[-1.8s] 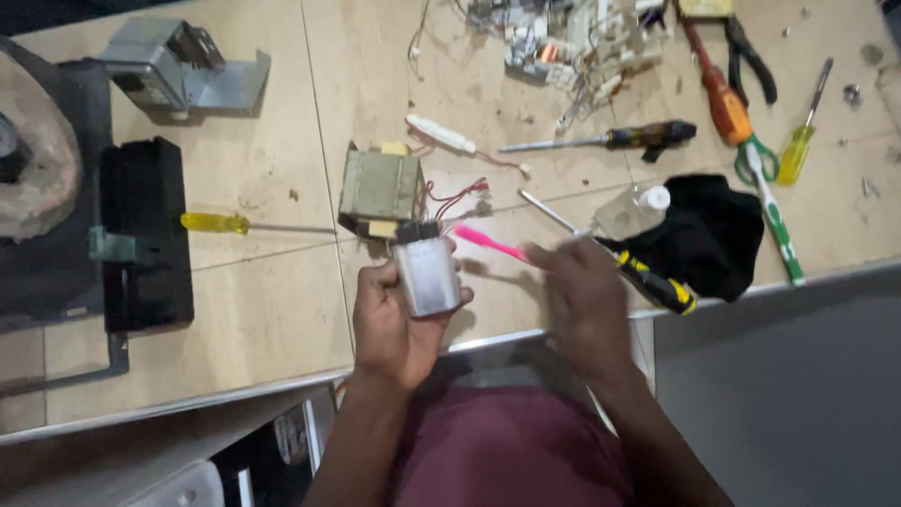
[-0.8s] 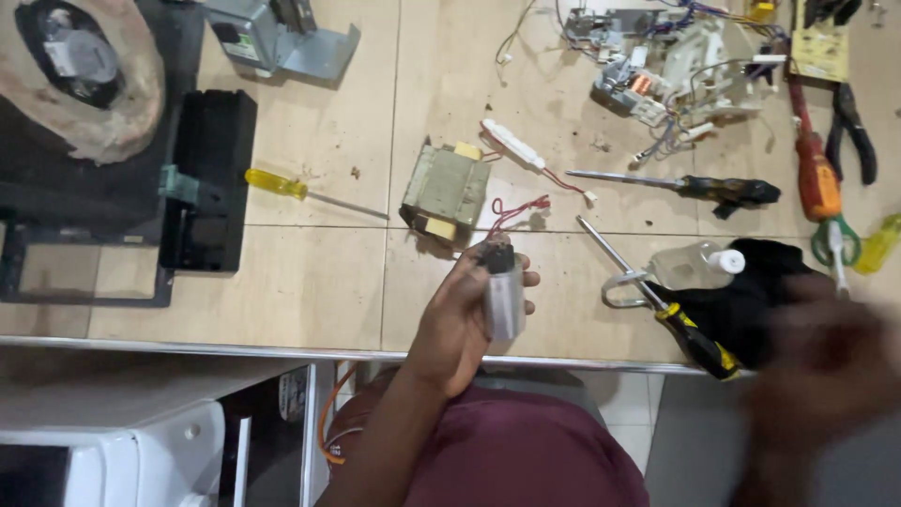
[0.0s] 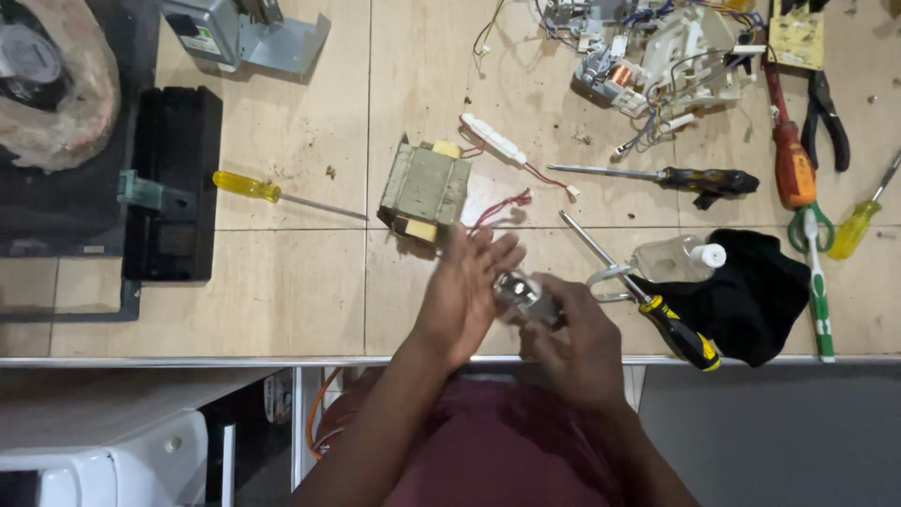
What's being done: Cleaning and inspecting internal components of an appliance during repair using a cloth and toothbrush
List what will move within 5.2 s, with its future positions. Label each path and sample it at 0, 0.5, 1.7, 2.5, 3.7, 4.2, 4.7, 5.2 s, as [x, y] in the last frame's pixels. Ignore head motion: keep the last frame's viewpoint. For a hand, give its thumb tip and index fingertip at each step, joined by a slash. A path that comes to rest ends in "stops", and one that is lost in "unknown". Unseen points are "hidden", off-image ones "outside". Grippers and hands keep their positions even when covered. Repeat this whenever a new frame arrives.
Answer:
silver capacitor: [527, 300] [517, 282] stops
black cloth: [746, 297] [746, 297] [746, 297] [746, 297] [756, 294] [778, 367] [802, 452] [514, 249]
red transformer wires with white connectors: [503, 208] [502, 223] [509, 192] [495, 136] [522, 151] [527, 159] [524, 150] [508, 139]
left hand: [461, 233]/[494, 229] [491, 243]/[514, 217] [513, 201]/[511, 160] [507, 143]/[500, 113] [529, 161]/[533, 124] [538, 165]/[537, 128] [529, 157]/[537, 114] [504, 135]/[522, 114]
right hand: [532, 324]/[541, 277] [569, 282]/[565, 227] [524, 197]/[540, 117] [564, 246]/[580, 166] [820, 291]/[836, 286] unknown

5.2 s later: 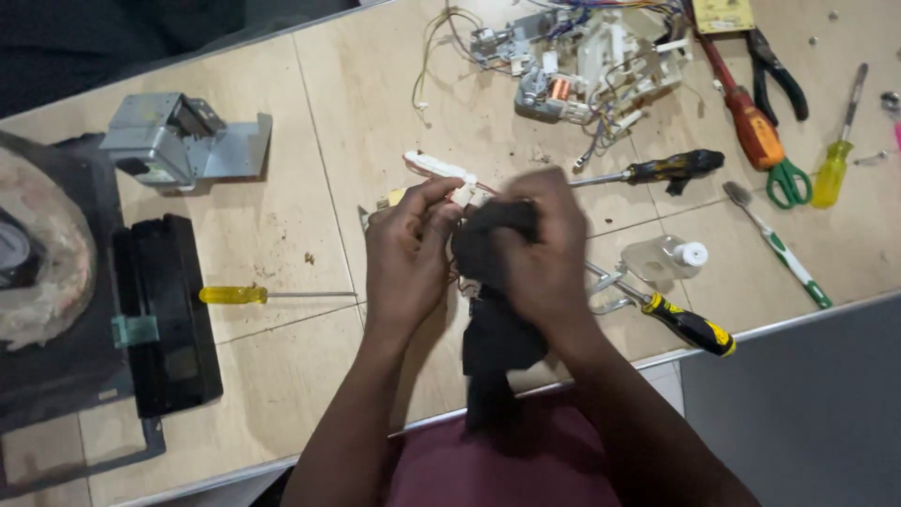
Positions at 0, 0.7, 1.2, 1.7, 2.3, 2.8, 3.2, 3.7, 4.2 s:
black cloth: [496, 303] [499, 293] [503, 281] [508, 282] [518, 287] [507, 314] [507, 330] [519, 296] [508, 305]
red transformer wires with white connectors: [460, 199] [459, 222] [457, 214] [466, 226] [483, 244] [479, 269] [477, 261] [474, 250] [470, 252]
left hand: [453, 203]/[464, 180] [458, 222]/[472, 204] [456, 221]/[460, 187] [458, 227]/[436, 160] [503, 269]/[490, 223] [496, 268]/[497, 244] [479, 274]/[490, 254] [484, 272]/[486, 245] [487, 268]/[474, 241]
right hand: [490, 230]/[501, 202] [482, 189]/[483, 167] [494, 189]/[504, 185] [501, 198]/[488, 183] [507, 235]/[516, 208] [478, 266]/[481, 242] [482, 278]/[472, 257] [490, 232]/[487, 220] [486, 239]/[491, 220]

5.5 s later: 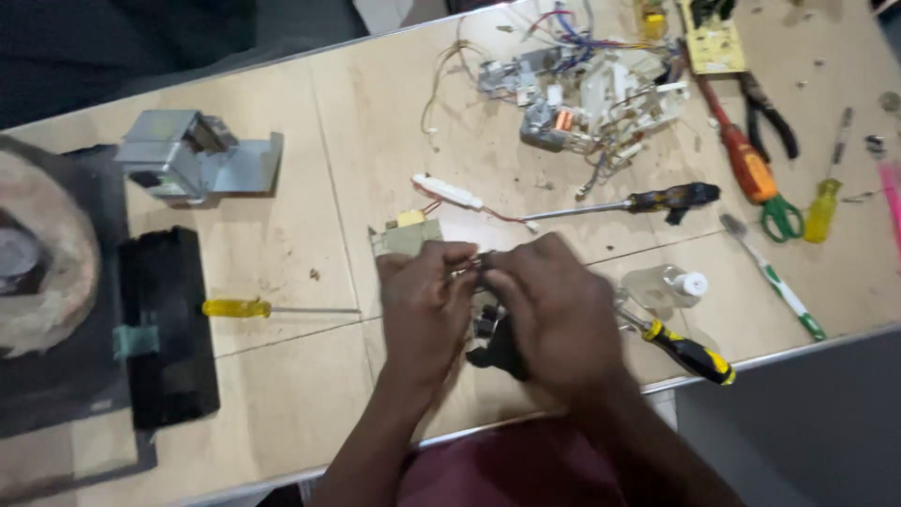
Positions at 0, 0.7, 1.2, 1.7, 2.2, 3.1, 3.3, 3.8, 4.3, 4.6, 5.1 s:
black cloth: [500, 338] [507, 312] [516, 323] [523, 319] [520, 319] [499, 305] [507, 343] [523, 347] [514, 338] [516, 337] [523, 356]
red transformer wires with white connectors: [467, 269] [435, 260] [449, 249] [467, 240] [466, 246] [446, 247] [438, 246] [446, 251] [453, 233] [445, 242] [455, 251]
left hand: [486, 261]/[472, 247] [442, 271]/[430, 240] [442, 253]/[419, 240] [474, 254]/[466, 226] [451, 244]/[449, 208] [447, 251]/[450, 242] [435, 235]/[449, 228] [427, 237]/[439, 231] [439, 235]/[443, 222] [439, 239]/[431, 225] [430, 235]/[424, 231]
right hand: [488, 265]/[493, 259] [474, 246]/[477, 228] [461, 245]/[445, 220] [482, 230]/[463, 220] [484, 222]/[473, 208] [474, 217]/[480, 206] [456, 238]/[447, 231] [469, 226]/[467, 222] [475, 225]/[472, 211] [458, 233]/[449, 218] [461, 261]/[453, 249]

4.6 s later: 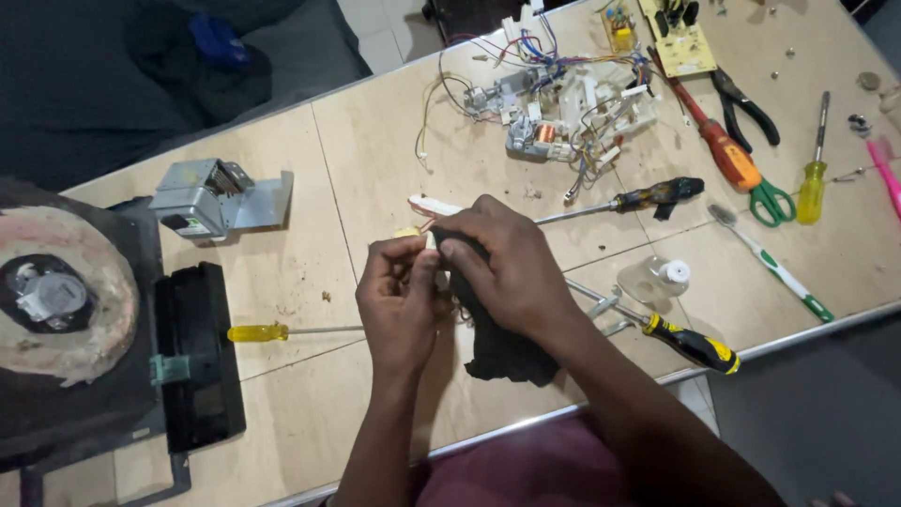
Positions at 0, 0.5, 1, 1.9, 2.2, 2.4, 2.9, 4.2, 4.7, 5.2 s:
black cloth: [503, 331] [512, 349] [502, 328] [510, 315] [491, 287] [472, 271] [504, 277] [466, 258] [473, 302] [460, 280]
red transformer wires with white connectors: [434, 251] [444, 258] [456, 293] [453, 266] [442, 254] [447, 274] [429, 246] [417, 248] [416, 244] [406, 242]
left hand: [428, 248]/[421, 237] [420, 245]/[415, 243] [451, 248]/[451, 233] [454, 256]/[468, 244] [442, 254]/[459, 246] [438, 254]/[451, 237] [415, 245]/[428, 227] [437, 257]/[413, 243] [441, 246]/[424, 225] [426, 244]/[420, 227]
right hand: [440, 239]/[433, 227] [446, 264]/[440, 255] [461, 237]/[454, 219] [455, 246]/[458, 229] [441, 241]/[448, 223] [450, 217]/[462, 203] [498, 221]/[505, 210] [425, 233]/[440, 215] [432, 251]/[433, 237] [441, 253]/[439, 240]

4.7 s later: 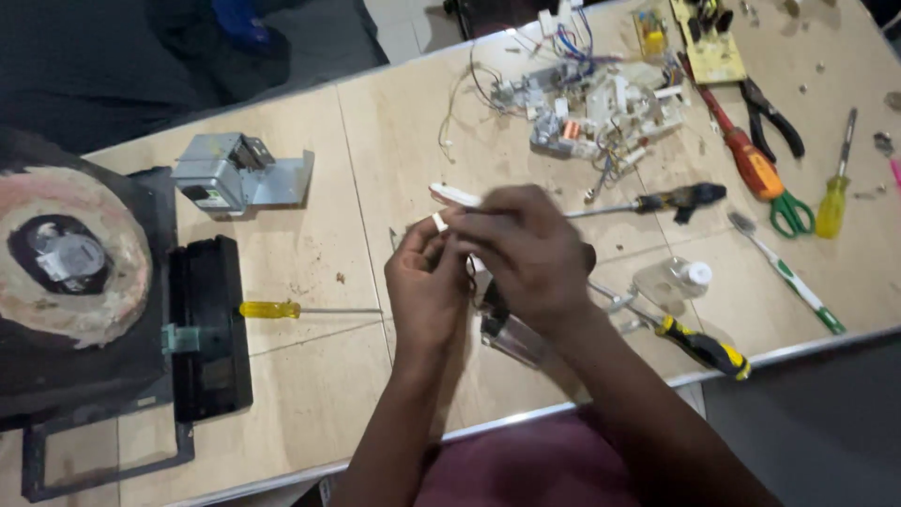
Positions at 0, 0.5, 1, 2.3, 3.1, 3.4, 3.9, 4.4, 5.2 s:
pink toothbrush: [895, 172] [895, 172] [895, 172] [895, 172] [895, 172] [895, 172] [895, 172] outside [554, 264]
black cloth: [500, 289] [488, 266] [514, 274] [509, 280] [525, 285] [525, 263] [558, 303] [571, 300] [571, 300]
red transformer wires with white connectors: [443, 228] [433, 226] [447, 225] [444, 239] [482, 255] [477, 262] [480, 254] [497, 249] [492, 266]
left hand: [470, 231]/[451, 210] [454, 229]/[447, 212] [456, 225]/[449, 210] [453, 243]/[446, 229] [493, 260]/[473, 233] [490, 265]/[471, 238] [497, 273]/[477, 233] [516, 251]/[509, 242] [518, 262]/[507, 256]
right hand: [462, 235]/[462, 222] [468, 238]/[467, 226] [488, 218]/[484, 207] [482, 230]/[490, 221] [520, 261]/[526, 252] [506, 257]/[514, 237] [592, 308]/[592, 269] outside [596, 305]/[575, 263]

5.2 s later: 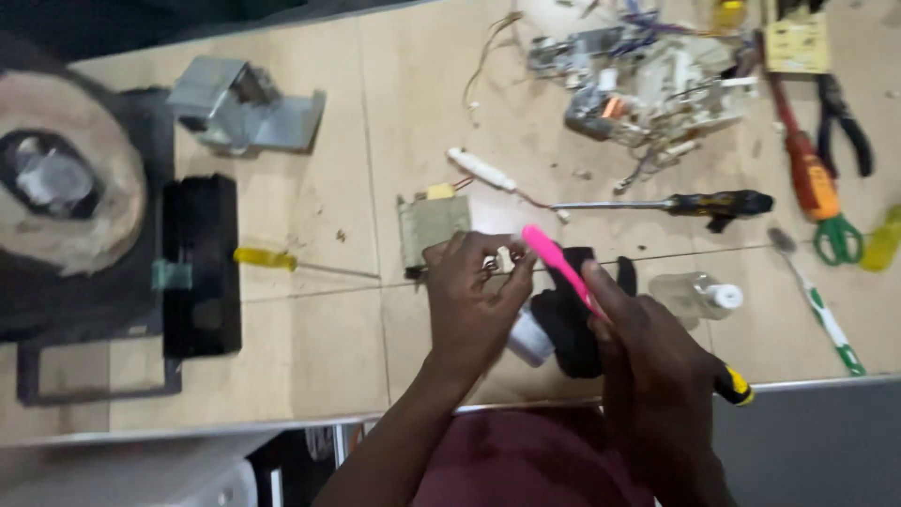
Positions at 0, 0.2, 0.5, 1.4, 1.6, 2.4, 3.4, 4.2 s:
pink toothbrush: [573, 279] [564, 262] [557, 279] [545, 277] [522, 260] [513, 251] [497, 228] [514, 211]
red transformer wires with white connectors: [503, 259] [490, 252] [483, 258] [474, 243] [454, 231] [468, 237] [459, 241] [446, 249]
left hand: [532, 260]/[521, 251] [513, 261]/[486, 246] [503, 266]/[477, 248] [487, 247]/[483, 216] [471, 236]/[467, 213] [481, 234]/[474, 214] [461, 246]/[452, 227] [428, 240]/[434, 233]
right hand: [609, 322]/[595, 273] [593, 315]/[579, 266] [587, 327]/[577, 284] [566, 291]/[554, 274] [552, 276]/[538, 264] [551, 257]/[537, 253] [462, 252]/[464, 249] [523, 230]/[518, 235]

